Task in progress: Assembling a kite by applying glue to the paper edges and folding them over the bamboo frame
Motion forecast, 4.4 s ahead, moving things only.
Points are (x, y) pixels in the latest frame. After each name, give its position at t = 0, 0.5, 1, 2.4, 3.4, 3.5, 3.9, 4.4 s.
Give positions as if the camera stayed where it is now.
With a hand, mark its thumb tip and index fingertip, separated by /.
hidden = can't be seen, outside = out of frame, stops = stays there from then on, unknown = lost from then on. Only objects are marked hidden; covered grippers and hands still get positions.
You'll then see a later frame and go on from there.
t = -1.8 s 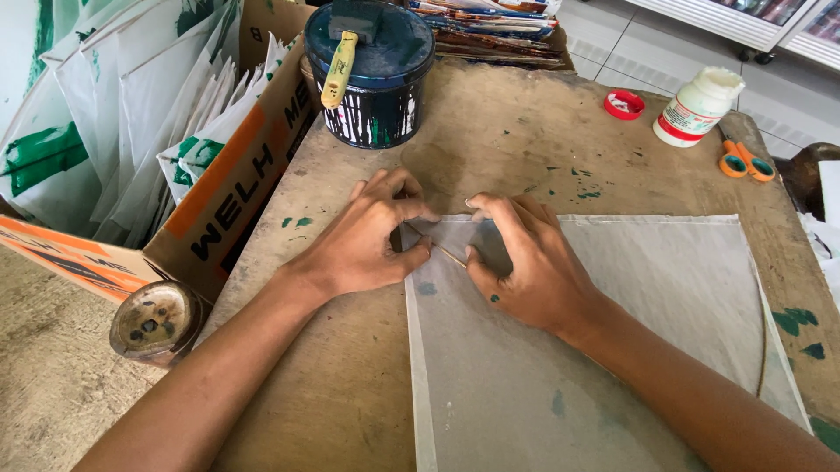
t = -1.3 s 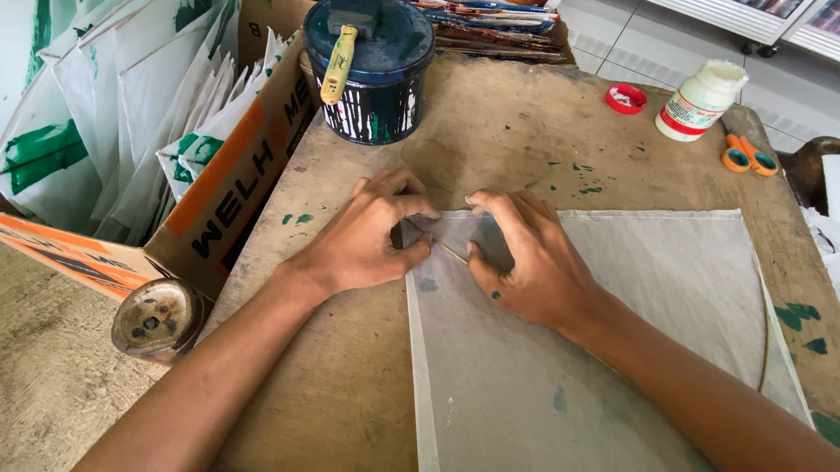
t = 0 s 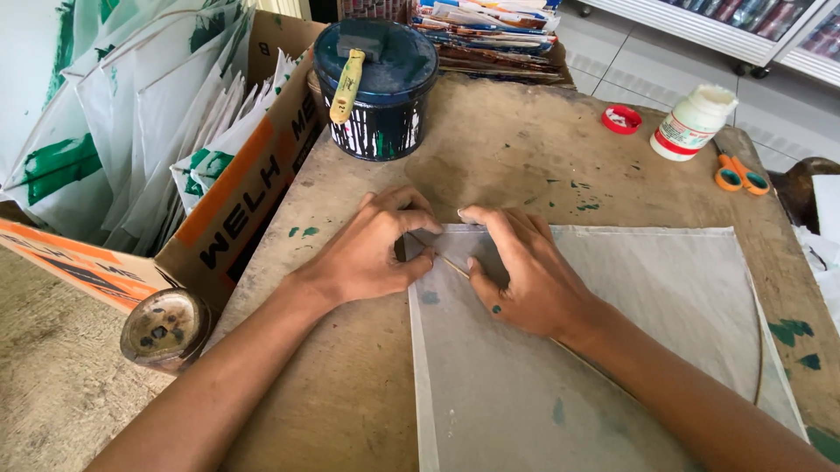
left hand: (430, 256)/(439, 237) (430, 253)/(440, 233) (413, 229)/(433, 220) (413, 234)/(428, 231) (414, 243)/(428, 239) (414, 244)/(429, 239) (399, 245)/(422, 239) (398, 247)/(407, 242)

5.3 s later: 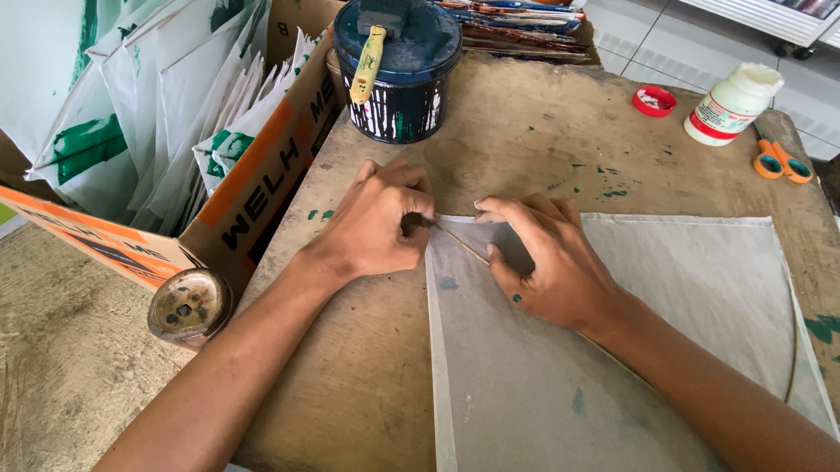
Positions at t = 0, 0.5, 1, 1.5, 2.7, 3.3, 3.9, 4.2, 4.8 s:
left hand: (412, 227)/(432, 231) (428, 240)/(464, 230) (428, 252)/(467, 242) (420, 243)/(443, 234) (407, 223)/(412, 223) (401, 222)/(404, 218) (401, 221)/(404, 219) (405, 229)/(410, 232) (405, 214)/(429, 187)

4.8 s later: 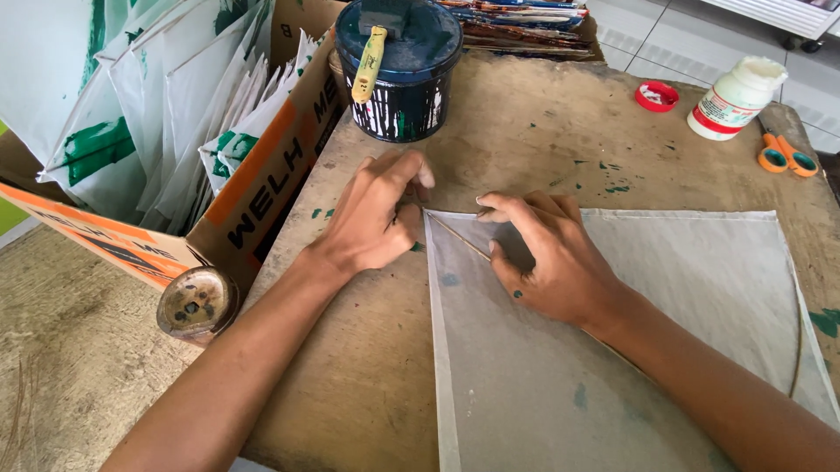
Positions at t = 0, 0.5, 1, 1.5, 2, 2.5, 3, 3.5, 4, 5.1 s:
translucent white paper kite with bamboo frame: (625, 351) (624, 353) (623, 355) (623, 359) (642, 395) (608, 375) (610, 377) (605, 376) (602, 369) (595, 367)
left hand: (407, 212)/(430, 185) (405, 212)/(429, 194) (442, 238)/(451, 233) (450, 241)/(461, 223) (477, 268)/(494, 253) (527, 237)/(528, 216) (535, 236)/(534, 222) (536, 239)/(535, 221) (591, 231)/(586, 218) (679, 241)/(669, 221)
right hand: (495, 245)/(479, 201) (494, 245)/(480, 201) (495, 246)/(482, 199) (493, 242)/(495, 189) (622, 170)/(643, 98) (612, 226)/(594, 174) (593, 235)/(573, 185) (636, 236)/(619, 194) (653, 232)/(637, 192) (705, 241)/(700, 190)

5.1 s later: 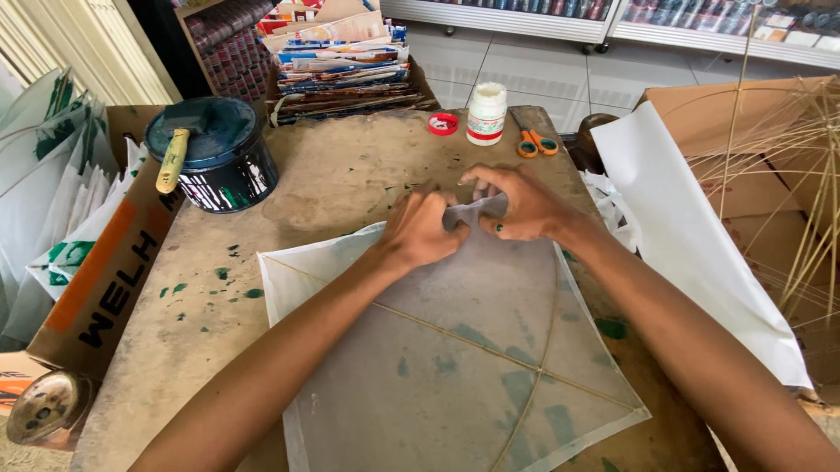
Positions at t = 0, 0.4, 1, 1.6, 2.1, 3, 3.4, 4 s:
left hand: (462, 225)/(457, 212) (466, 209)/(461, 207) (470, 205)/(463, 208) (466, 203)/(462, 208) (474, 209)/(467, 201) (496, 215)/(490, 202) (513, 214)/(503, 200) (510, 214)/(502, 199)
right hand: (483, 219)/(466, 185) (493, 200)/(472, 173) (492, 202)/(474, 174) (494, 206)/(473, 179) (499, 205)/(483, 180) (528, 205)/(511, 178) (532, 209)/(519, 178) (530, 201)/(516, 172)

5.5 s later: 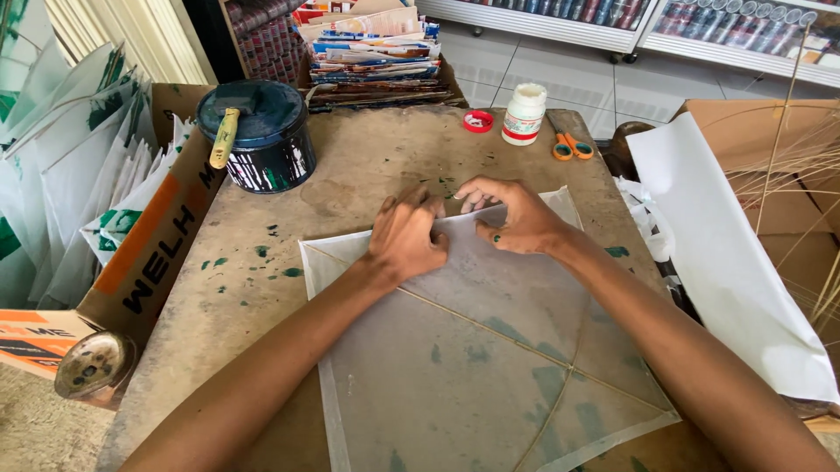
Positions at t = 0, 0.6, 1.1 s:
left hand: (438, 235)/(439, 218) (417, 243)/(414, 225) (413, 246)/(414, 226)
right hand: (477, 227)/(458, 200) (457, 235)/(432, 199) (528, 209)/(521, 165)

